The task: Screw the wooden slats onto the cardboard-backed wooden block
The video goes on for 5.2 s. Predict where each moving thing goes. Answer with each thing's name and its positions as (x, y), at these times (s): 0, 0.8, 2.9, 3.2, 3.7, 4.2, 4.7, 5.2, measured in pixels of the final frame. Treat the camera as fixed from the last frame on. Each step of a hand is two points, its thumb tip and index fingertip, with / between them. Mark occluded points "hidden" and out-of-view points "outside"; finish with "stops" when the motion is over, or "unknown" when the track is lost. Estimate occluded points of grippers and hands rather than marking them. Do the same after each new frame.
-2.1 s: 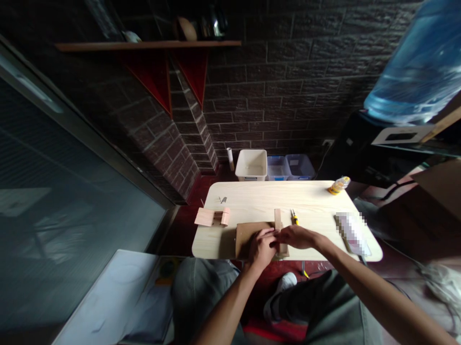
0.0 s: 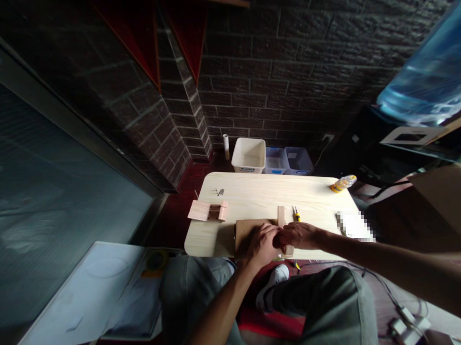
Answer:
left hand: (280, 245)/(284, 233) (281, 245)/(285, 232) (281, 248)/(284, 237) (282, 249)/(288, 244) stops

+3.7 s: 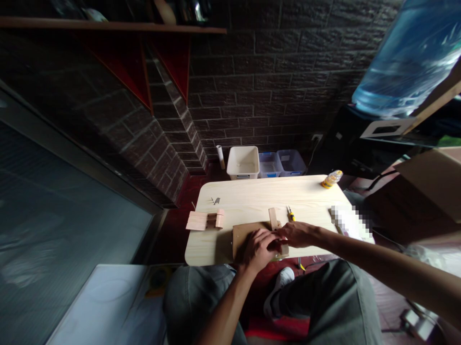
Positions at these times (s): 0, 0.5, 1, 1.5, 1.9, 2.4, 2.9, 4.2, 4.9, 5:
yellow-handled pliers: (291, 215) (291, 215) (291, 215) (291, 215) (291, 215) (291, 215) (294, 216) (290, 234) stops
left hand: (279, 248)/(284, 240) (278, 247)/(283, 242) (278, 247)/(279, 244) (280, 245)/(282, 242) (280, 245)/(282, 242) (283, 241)/(284, 239) (284, 238)/(284, 240) (282, 243)/(281, 243) stops
right hand: (282, 242)/(281, 240) (282, 241)/(280, 240) (283, 243)/(280, 243) (283, 241)/(281, 240) (284, 239)/(282, 241) (284, 237)/(284, 239) (296, 219)/(298, 221) (295, 239)/(293, 239) (292, 239)/(288, 240) (289, 239)/(287, 240)

